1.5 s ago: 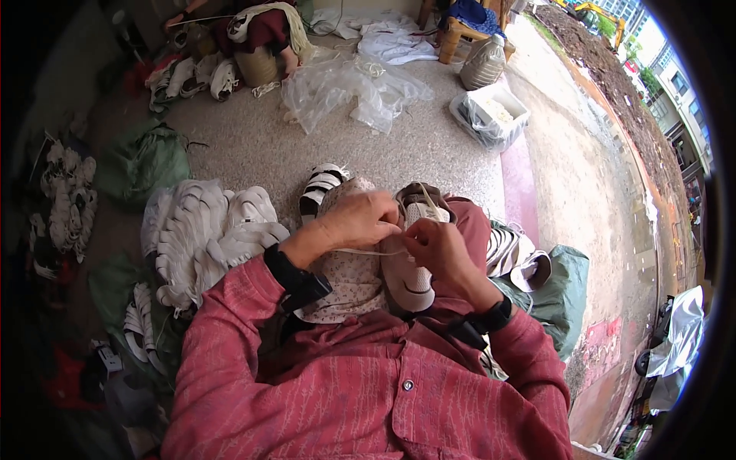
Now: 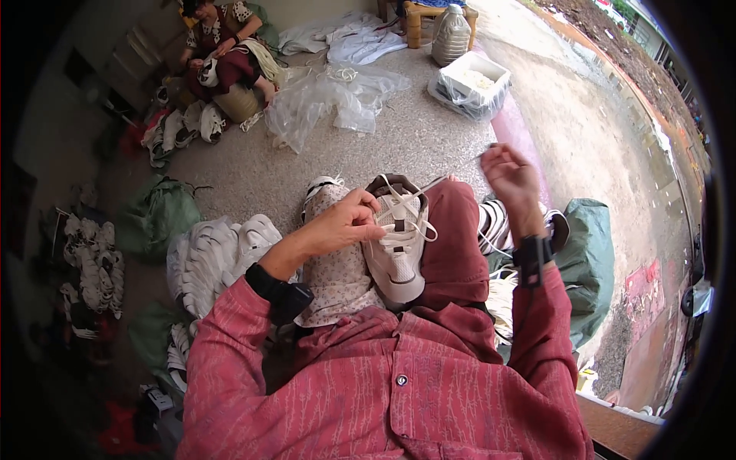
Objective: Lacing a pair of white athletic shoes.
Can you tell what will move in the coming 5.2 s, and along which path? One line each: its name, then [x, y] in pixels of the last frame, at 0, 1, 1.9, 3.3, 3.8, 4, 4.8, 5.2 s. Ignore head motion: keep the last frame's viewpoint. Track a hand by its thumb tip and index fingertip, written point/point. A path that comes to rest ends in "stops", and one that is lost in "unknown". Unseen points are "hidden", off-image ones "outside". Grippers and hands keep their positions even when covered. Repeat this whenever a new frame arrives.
left hand: [379, 234]/[369, 236] [395, 196]/[403, 188] [398, 214]/[397, 207] [266, 207]/[273, 206] [341, 211]/[348, 217] [358, 218]/[358, 221] [362, 215]/[358, 226] [362, 219]/[359, 227]
right hand: [507, 146]/[502, 145] [521, 145]/[511, 138] [436, 215]/[430, 221] [503, 183]/[494, 182] [471, 187]/[463, 195] [447, 206]/[444, 219] [433, 214]/[432, 226] [433, 194]/[435, 193]

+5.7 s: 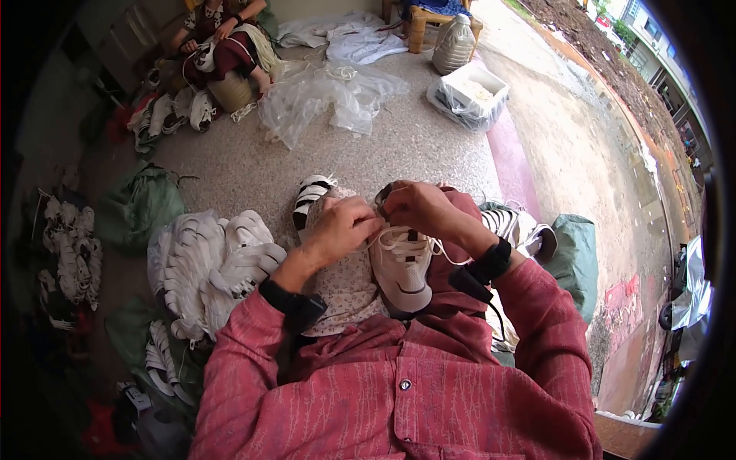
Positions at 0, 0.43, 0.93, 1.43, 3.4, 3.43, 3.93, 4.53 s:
white shoelace: [401, 239] [394, 233] [414, 232] [420, 239] [409, 234] stops
left hand: [379, 226]/[372, 220] [364, 248]/[359, 239] [386, 232]/[379, 231] [427, 220]/[426, 214] [384, 251]/[384, 238] [385, 251]/[385, 239] [377, 260]/[375, 244] [373, 196]/[377, 187]
right hand: [392, 218]/[390, 214] [405, 214]/[400, 209] [460, 210]/[464, 212] [442, 225]/[442, 233] [451, 259]/[443, 245] [451, 261]/[442, 246] [448, 239]/[449, 224] [427, 188]/[424, 181]

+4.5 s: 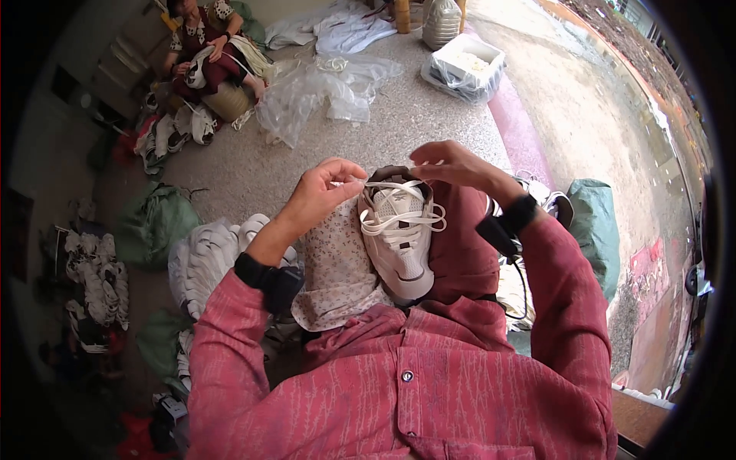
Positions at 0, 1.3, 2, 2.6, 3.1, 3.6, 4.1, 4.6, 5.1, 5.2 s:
white athletic shoe upper: [398, 236] [406, 233] [459, 272] [448, 259] [432, 269] [416, 278] hidden hidden hidden hidden
white shoelace: [400, 219] [419, 227] [419, 227] hidden hidden hidden hidden hidden hidden hidden
stack of white shoe uppers: hidden hidden [394, 247] [263, 126] [357, 246] [381, 211] [395, 234] [396, 235] stops
left hand: [359, 187]/[363, 177] [367, 196]/[381, 188] [417, 215]/[409, 200] [170, 157]/[194, 135] [277, 191]/[317, 178] [388, 158]/[405, 149] [390, 168]/[391, 172] [384, 160]/[394, 158] [392, 209]/[378, 175] [388, 210]/[378, 174]
right hand: [416, 170]/[415, 163] [428, 179]/[420, 169] [481, 265]/[462, 223] [470, 251]/[461, 203] [385, 203]/[379, 183] [433, 140]/[418, 145] [400, 155]/[391, 157] [405, 173]/[412, 161] [400, 183]/[408, 171] [399, 190]/[406, 178]

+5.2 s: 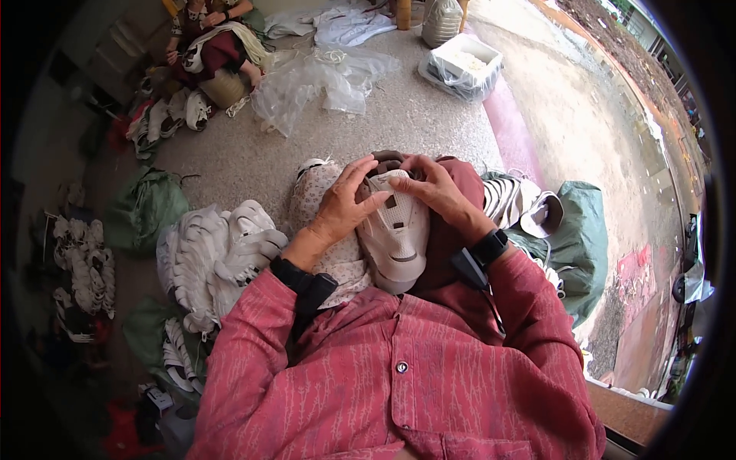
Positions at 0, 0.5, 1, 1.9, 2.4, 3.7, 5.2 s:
stack of white shoe uppers: [393, 225] [394, 229] [393, 233] [408, 234] [410, 234] [411, 222] [411, 222]
white shoelace: hidden hidden hidden hidden hidden [471, 247] [394, 236]
bundle of cream shoelaces: [545, 277] [545, 277] [545, 277] [545, 277] [519, 288] [582, 299] [550, 289]
left hand: [384, 197]/[375, 161] [401, 201]/[381, 154] [396, 195]/[380, 148] [411, 235]/[418, 190] [415, 223]/[421, 191] [477, 263]/[489, 223] [165, 177]/[172, 168]
right hand: [396, 178]/[402, 167] [404, 162]/[395, 165] [389, 156]/[391, 161] [504, 240]/[506, 233] [508, 275]/[509, 276] [499, 238]/[486, 229] [568, 259]/[577, 254]

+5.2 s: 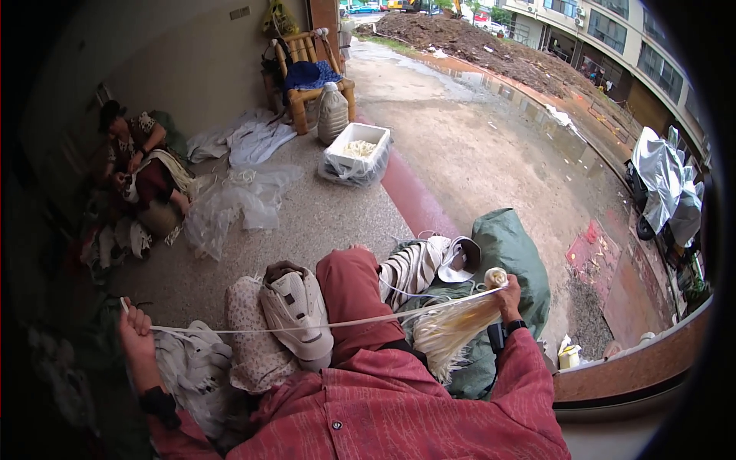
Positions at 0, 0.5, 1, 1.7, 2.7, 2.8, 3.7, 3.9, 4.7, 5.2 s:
white shoelace: [316, 328] [324, 330] [339, 333] [338, 346] [332, 314] [332, 316] [355, 355] [356, 359] [295, 376] [310, 372]
left hand: [121, 303]/[126, 296] [139, 306]/[140, 303] [330, 335]/[328, 333] [233, 353]/[238, 345] [141, 335]/[146, 340] [140, 339]/[144, 341] [123, 367]/[126, 357] [124, 376]/[128, 359] [254, 291]/[258, 280] [287, 295]/[276, 267]
right hand: [495, 285]/[502, 276] [484, 287]/[498, 273] [335, 348]/[326, 340] [433, 281]/[426, 288] [496, 263]/[493, 264] [503, 263]/[499, 263] [565, 312]/[564, 310] [569, 313]/[568, 311] [336, 290]/[331, 282] [326, 278]/[327, 280]

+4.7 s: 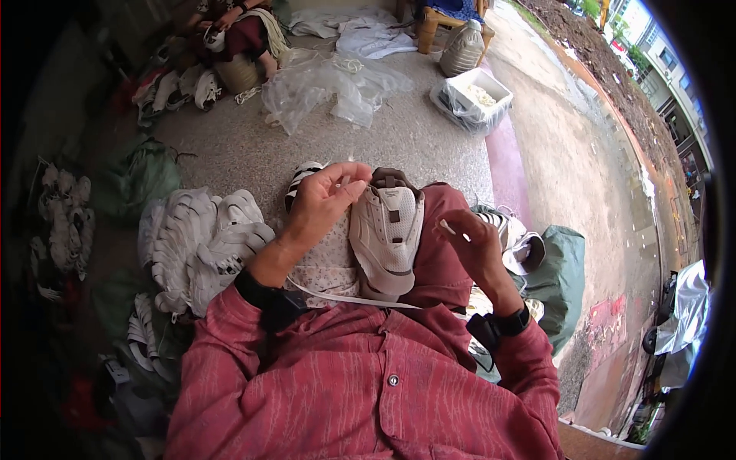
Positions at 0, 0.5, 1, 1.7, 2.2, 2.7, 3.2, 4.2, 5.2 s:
left hand: [361, 188]/[368, 177] [385, 206]/[381, 170] [394, 217]/[385, 172] [359, 192]/[360, 166] [384, 239]/[388, 230] [386, 242]/[388, 235] [388, 241]/[388, 236] [386, 248]/[385, 237] [384, 248]/[382, 226]
right hand: [446, 227]/[444, 217] [438, 210]/[436, 211] [407, 166]/[408, 167] [410, 167]/[413, 164] [416, 242]/[415, 236] [413, 250]/[409, 242] [411, 244]/[407, 236] [408, 247]/[403, 242] [402, 242]/[399, 231]

